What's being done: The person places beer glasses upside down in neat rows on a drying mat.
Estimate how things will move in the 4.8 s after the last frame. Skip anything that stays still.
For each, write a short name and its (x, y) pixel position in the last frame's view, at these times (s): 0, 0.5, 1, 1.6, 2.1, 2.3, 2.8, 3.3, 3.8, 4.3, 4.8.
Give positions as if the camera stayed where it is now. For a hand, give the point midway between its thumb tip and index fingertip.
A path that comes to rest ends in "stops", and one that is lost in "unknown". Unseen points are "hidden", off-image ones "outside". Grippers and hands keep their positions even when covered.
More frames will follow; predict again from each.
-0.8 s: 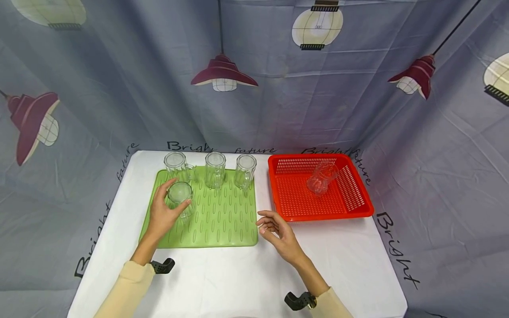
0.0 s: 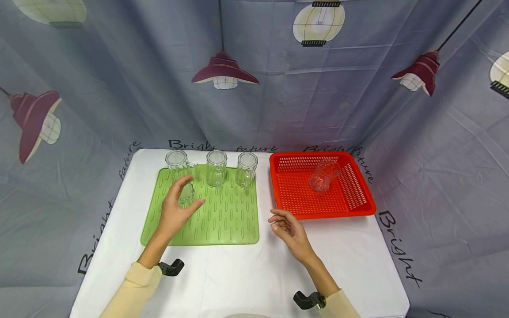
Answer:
left hand: (204, 188) (216, 195) (222, 205) (220, 206) (216, 207) (214, 209) (216, 214) (217, 215) (216, 216) stops
right hand: (278, 219) (289, 216) (297, 210) (310, 196) (322, 185) (327, 182) (333, 174) (334, 169) stops

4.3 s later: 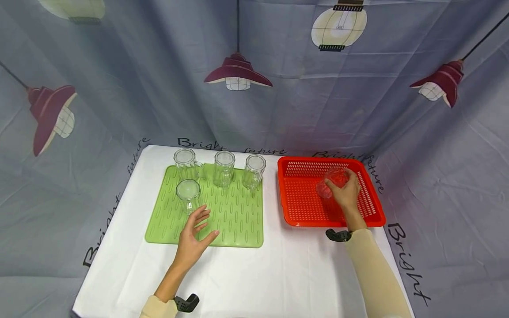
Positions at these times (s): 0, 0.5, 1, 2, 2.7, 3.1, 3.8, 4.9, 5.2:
clear glass beer mug: (332, 182) (332, 184) (328, 188) (316, 192) (309, 197) (304, 199) (286, 205) (261, 220) (252, 223)
left hand: (218, 219) (219, 219) (219, 220) (222, 222) (224, 222) (227, 222) (231, 222) (239, 227) (241, 229)
right hand: (344, 174) (342, 176) (339, 179) (326, 183) (319, 188) (314, 191) (294, 197) (271, 212) (262, 215)

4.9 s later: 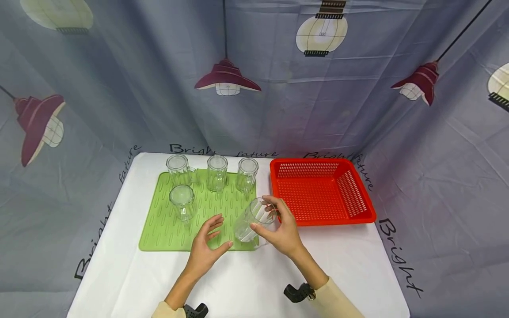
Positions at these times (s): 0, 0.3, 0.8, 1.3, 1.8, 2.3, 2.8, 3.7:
clear glass beer mug: (254, 220) (246, 223) (240, 226) (243, 226) (242, 224) (232, 230) (229, 228) (228, 203)
left hand: (234, 229) (236, 231) (240, 234) (240, 234) (236, 232) (235, 225) (235, 220) (237, 196)
right hand: (264, 212) (256, 215) (251, 218) (257, 216) (267, 213) (273, 211) (274, 213) (280, 217)

